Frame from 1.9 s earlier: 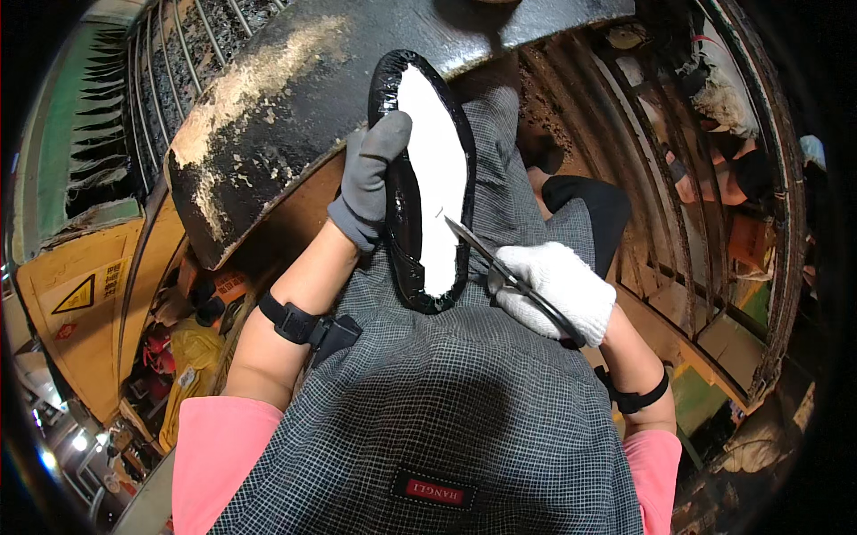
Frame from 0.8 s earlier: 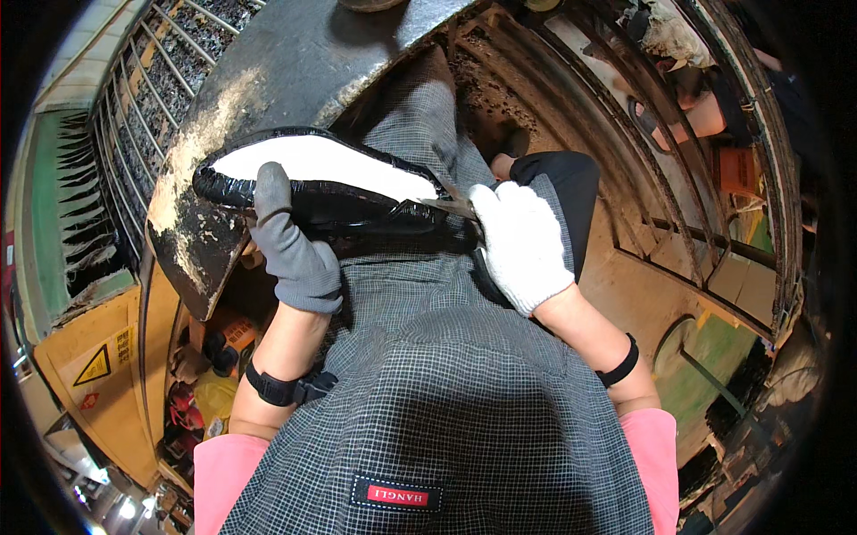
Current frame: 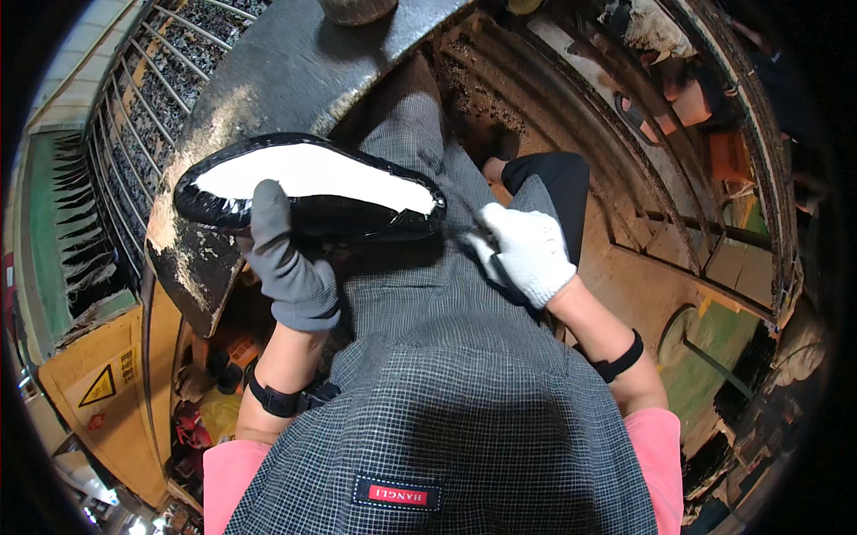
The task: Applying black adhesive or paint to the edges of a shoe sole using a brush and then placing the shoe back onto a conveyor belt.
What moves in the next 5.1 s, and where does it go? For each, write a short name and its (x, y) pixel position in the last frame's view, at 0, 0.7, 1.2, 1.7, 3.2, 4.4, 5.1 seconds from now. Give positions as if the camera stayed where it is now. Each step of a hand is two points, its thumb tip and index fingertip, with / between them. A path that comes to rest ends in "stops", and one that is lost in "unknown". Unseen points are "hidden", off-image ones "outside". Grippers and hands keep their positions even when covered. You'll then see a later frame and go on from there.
black shoe with white sole: (311, 189) (302, 206) (311, 200) (341, 199) hidden (367, 196) (348, 207)
black-handled scissors: (479, 227) (326, 90) stops
wooden-handled brush: hidden outside outside hidden (663, 4) outside outside
left hand: (299, 232)/(278, 188) (329, 201)/(294, 114) (336, 191)/(317, 115) (362, 178)/(360, 125) outside (373, 174)/(359, 117) (364, 171)/(355, 119)
right hand: (474, 235)/(488, 226) outside outside outside outside outside outside

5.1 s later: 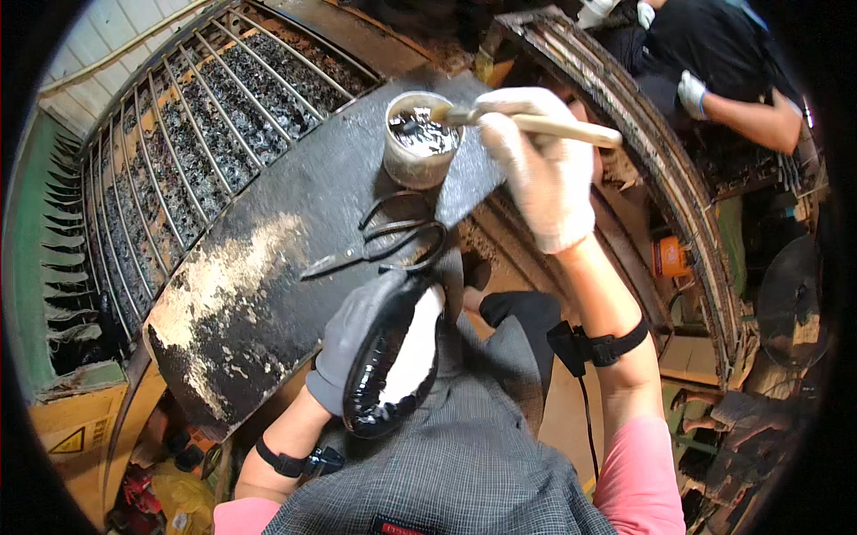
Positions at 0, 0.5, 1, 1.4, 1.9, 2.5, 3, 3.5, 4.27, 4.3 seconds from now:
black shoe with white sole: (395, 356) (474, 333) (497, 334) (505, 335) (525, 306) (506, 304) (532, 311) (523, 303) (546, 304) (543, 302)
wooden-handled brush: (525, 124) (542, 301) (548, 264) (586, 368) (630, 330) (592, 194) (618, 262) (614, 303) (620, 266) (620, 255)
left hand: (406, 324)/(407, 281) (441, 301)/(450, 269) (454, 312)/(475, 282) (475, 298)/(502, 262) (475, 358)/(469, 279) (454, 344)/(456, 273) (498, 318)/(498, 272) (482, 266)/(512, 266) (518, 278)/(540, 272) (517, 276)/(536, 271)
right hand: (484, 126)/(486, 113) (549, 291)/(532, 290) (537, 256)/(527, 261) (566, 380)/(568, 370) (637, 319)/(617, 318) (608, 171)/(594, 183) (594, 259)/(591, 252) (590, 296)/(589, 305) (601, 280)/(594, 270) (601, 268)/(594, 258)

